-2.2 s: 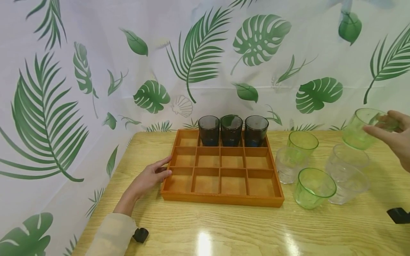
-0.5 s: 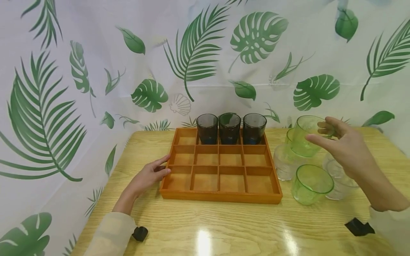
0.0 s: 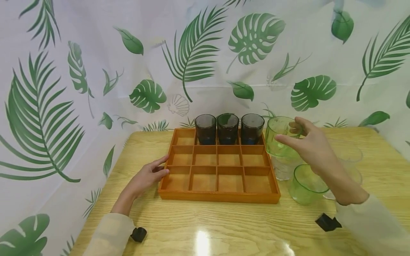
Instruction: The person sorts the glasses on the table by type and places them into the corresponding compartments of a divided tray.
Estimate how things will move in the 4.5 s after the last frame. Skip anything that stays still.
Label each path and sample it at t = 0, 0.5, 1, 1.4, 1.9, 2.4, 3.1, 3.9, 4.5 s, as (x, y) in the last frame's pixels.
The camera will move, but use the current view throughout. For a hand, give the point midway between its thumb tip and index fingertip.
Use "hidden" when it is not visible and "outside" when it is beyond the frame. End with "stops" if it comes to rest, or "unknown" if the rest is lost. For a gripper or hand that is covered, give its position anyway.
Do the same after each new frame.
green translucent glass: (280, 137) (258, 139) (236, 140) (220, 143) (207, 143) (204, 150) stops
right hand: (284, 126) (262, 128) (242, 131) (226, 133) (213, 134) (211, 145) (225, 144) (274, 144) (303, 152)

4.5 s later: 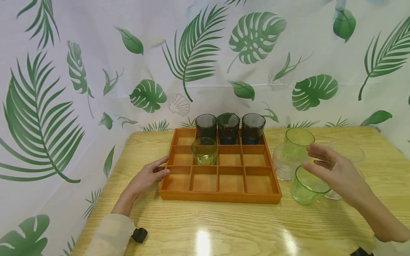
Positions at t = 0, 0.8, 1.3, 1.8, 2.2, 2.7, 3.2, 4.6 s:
green translucent glass: (310, 185) (310, 185) (301, 187) (301, 187) (308, 180) (304, 173) (287, 165) (235, 144)
right hand: (304, 152) (303, 158) (299, 168) (297, 176) (303, 168) (299, 160) (285, 152) (237, 133)

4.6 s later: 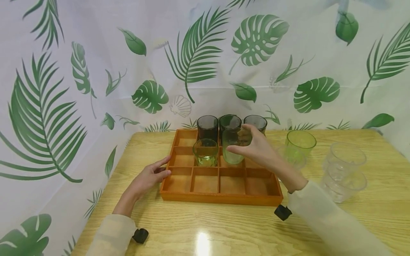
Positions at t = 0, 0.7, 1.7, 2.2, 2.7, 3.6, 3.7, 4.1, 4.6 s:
green translucent glass: (236, 146) (233, 149) (232, 153) stops
right hand: (239, 135) (237, 140) (247, 138) (274, 129) (298, 128) (303, 135) (303, 135) stops

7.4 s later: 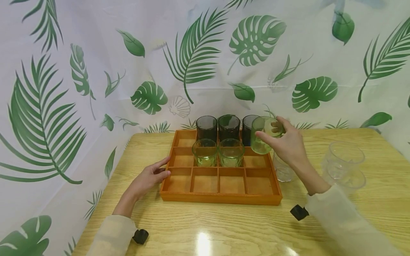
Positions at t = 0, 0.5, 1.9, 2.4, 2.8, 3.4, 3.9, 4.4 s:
green translucent glass: (265, 135) (260, 143) (258, 152) stops
clear faceted glass: (285, 167) (285, 167) (285, 167) (285, 167) (285, 167) (286, 164) (287, 164) (294, 158)
right hand: (268, 124) (262, 133) (270, 139) (291, 136) (293, 143) (288, 149) (286, 152) (294, 146)

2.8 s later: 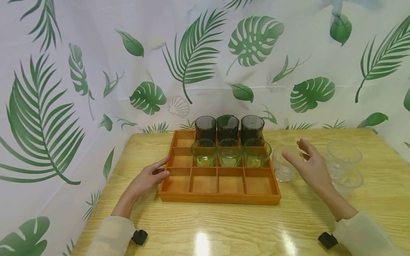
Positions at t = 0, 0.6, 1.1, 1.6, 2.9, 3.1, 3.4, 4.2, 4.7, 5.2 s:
clear faceted glass: (285, 163) (285, 163) (286, 163) (292, 158) (266, 167) (255, 167) (243, 166) (213, 166) (205, 168) (203, 173)
right hand: (291, 143) (287, 149) (284, 151) (292, 145) (264, 153) (253, 154) (242, 153) (215, 154) (208, 157) (207, 163)

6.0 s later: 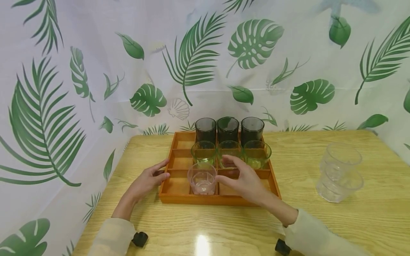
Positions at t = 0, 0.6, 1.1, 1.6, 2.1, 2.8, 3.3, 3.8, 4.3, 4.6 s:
right hand: (224, 164) (263, 150) (305, 142) (345, 137) (348, 146) (342, 152) (341, 147) (338, 145) stops

